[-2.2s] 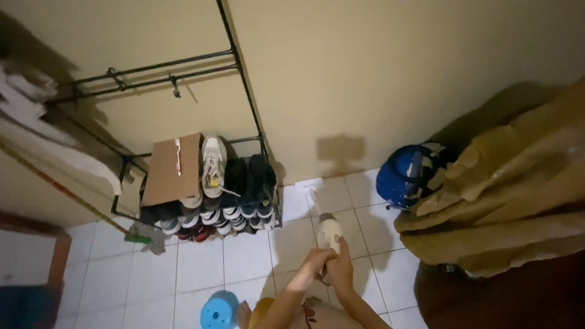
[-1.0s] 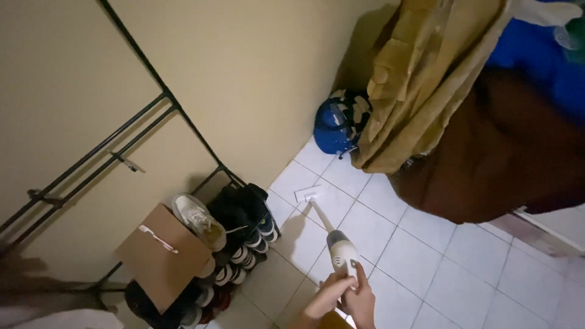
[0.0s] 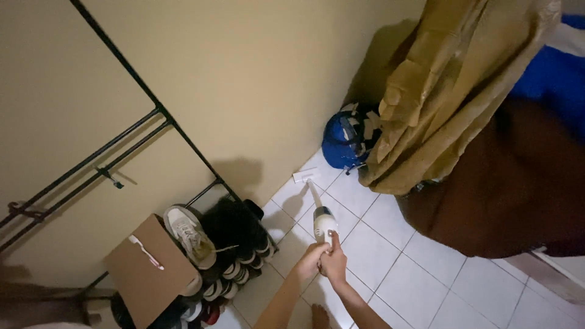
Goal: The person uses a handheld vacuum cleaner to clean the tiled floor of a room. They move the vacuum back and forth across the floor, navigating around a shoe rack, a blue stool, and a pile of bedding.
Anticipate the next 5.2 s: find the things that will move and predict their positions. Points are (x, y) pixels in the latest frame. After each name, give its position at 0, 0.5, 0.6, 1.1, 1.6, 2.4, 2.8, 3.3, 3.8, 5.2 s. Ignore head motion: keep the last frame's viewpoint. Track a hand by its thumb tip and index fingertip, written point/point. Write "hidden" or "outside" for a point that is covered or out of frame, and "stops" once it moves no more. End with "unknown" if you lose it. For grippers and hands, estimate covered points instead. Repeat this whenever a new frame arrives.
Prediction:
white handheld stick vacuum: (324, 220) (322, 225) (325, 228) (334, 242) (313, 214) (328, 228) (332, 220) (329, 233) (329, 310) (345, 301)
left hand: (330, 249)/(329, 249) (328, 258)/(331, 257) (331, 261)/(335, 260) (339, 277)/(344, 276) (315, 243)/(318, 244) (317, 260)/(320, 260) (318, 248)/(322, 249) (317, 263)/(316, 262) outside outside/(335, 322)
right hand: (328, 250)/(335, 227) (326, 260)/(332, 238) (328, 265)/(335, 241) (338, 279)/(346, 256) (309, 244)/(321, 225) (314, 254)/(334, 246) (317, 247)/(337, 242) (314, 261)/(337, 253) outside outside/(347, 327)

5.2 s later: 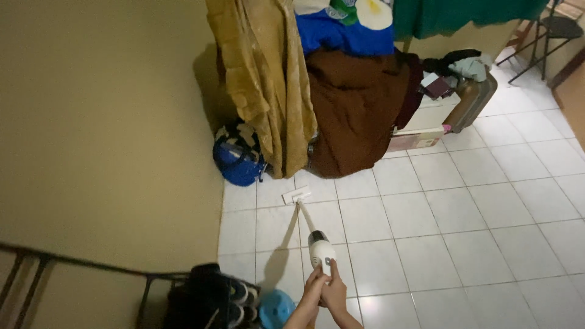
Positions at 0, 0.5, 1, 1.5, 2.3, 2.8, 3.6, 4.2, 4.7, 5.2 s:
white handheld stick vacuum: (320, 246) (299, 207) (320, 220) (358, 272) outside (370, 324) (353, 323) (289, 242) (286, 248) (345, 304)
left hand: (329, 277)/(327, 267) (309, 229)/(301, 220) (340, 249)/(322, 235) (390, 311)/(369, 291) outside outside outside (307, 257)/(306, 258) (294, 273)/(297, 275) outside
right hand: (323, 283)/(336, 261) (297, 232)/(313, 214) (325, 249)/(339, 229) (374, 310)/(385, 281) outside outside/(382, 327) outside (294, 266)/(300, 245) (294, 278)/(294, 253) outside/(357, 316)

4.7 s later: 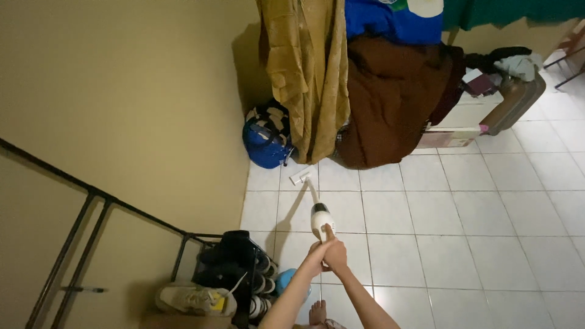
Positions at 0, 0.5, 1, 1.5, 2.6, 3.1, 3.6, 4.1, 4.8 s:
white handheld stick vacuum: (321, 216) (375, 271) outside (361, 268) (292, 240) (287, 236) (311, 265) (289, 234) (331, 270)
left hand: (330, 236)/(330, 241) (355, 296)/(354, 293) outside (326, 325)/(327, 319) (268, 261)/(270, 257) (262, 272)/(266, 267) (268, 271)/(272, 266) (260, 274)/(263, 270) (298, 294)/(300, 290)
right hand: (325, 245)/(326, 223) (393, 317)/(385, 283) outside (378, 308)/(377, 275) (295, 257)/(309, 250) (299, 269)/(295, 245) (325, 305)/(327, 276) (298, 266)/(299, 243) (350, 310)/(345, 278)

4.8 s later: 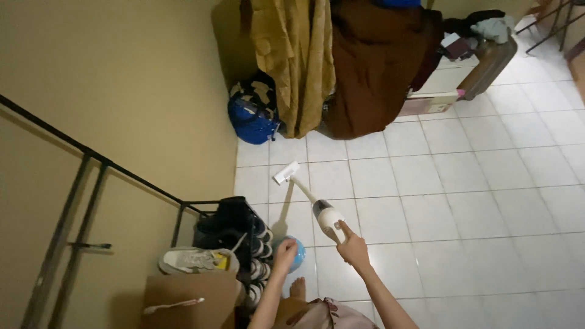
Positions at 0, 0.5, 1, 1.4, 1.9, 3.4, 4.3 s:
white handheld stick vacuum: (325, 214) (394, 257) (393, 268) (351, 221) (306, 168) (348, 156) (390, 186)
left hand: (295, 243)/(298, 240) (362, 274)/(361, 269) (367, 295)/(364, 288) (344, 268)/(344, 264) (301, 208)/(301, 205) (307, 185)/(307, 184) (332, 192)/(333, 193)
right hand: (345, 246)/(339, 221) (430, 296)/(412, 263) (414, 309)/(410, 279) (364, 252)/(364, 230) (317, 189)/(318, 174) (350, 182)/(360, 169) (388, 201)/(404, 206)

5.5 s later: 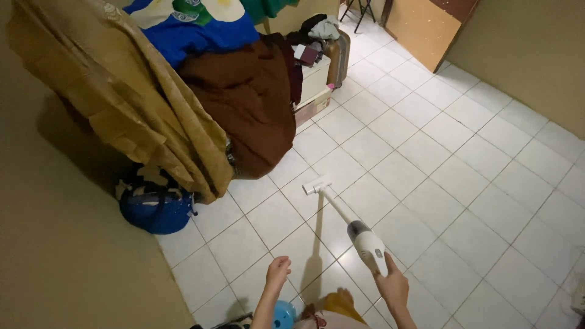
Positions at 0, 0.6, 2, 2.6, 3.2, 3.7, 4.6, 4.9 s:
white handheld stick vacuum: (363, 238) (347, 153) (372, 195) (357, 149) (351, 111) (355, 128) (349, 151) (346, 121)
left hand: (289, 259)/(290, 257) (290, 202)/(291, 205) (309, 216)/(309, 216) (319, 192)/(320, 191) (330, 154)/(331, 156) (319, 158)/(321, 159) (302, 170)/(304, 174) (296, 149)/(300, 154)
right hand: (375, 267)/(386, 251) (355, 167)/(364, 160) (377, 214)/(390, 209) (360, 166)/(370, 158) (356, 127)/(363, 117) (361, 147)/(368, 136) (350, 171)/(363, 164) (348, 136)/(358, 131)

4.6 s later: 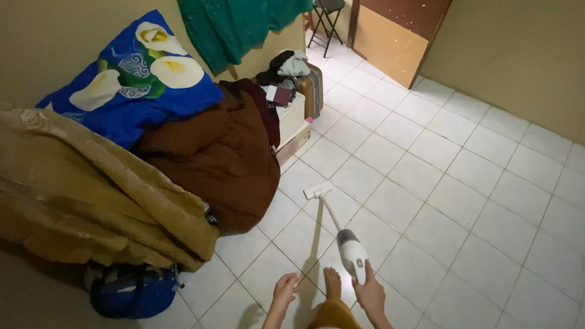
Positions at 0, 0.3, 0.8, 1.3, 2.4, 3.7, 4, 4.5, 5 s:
white handheld stick vacuum: (349, 246) (338, 201) (332, 160) (329, 170) (316, 179) (328, 141) (323, 158) (305, 198) (317, 171)
left hand: (296, 274)/(298, 274) (285, 244)/(290, 247) (292, 196)/(295, 197) (287, 196)/(290, 198) (258, 200)/(263, 205) (288, 157)/(291, 161) (275, 174)/(279, 180) (264, 213)/(268, 217) (277, 196)/(280, 199)
right hand: (354, 276)/(368, 259) (343, 223)/(354, 210) (339, 179)/(347, 167) (332, 185)/(346, 182) (314, 199)/(329, 194) (329, 157)/(341, 150) (320, 175)/(335, 169) (293, 213)/(315, 215) (311, 185)/(326, 185)

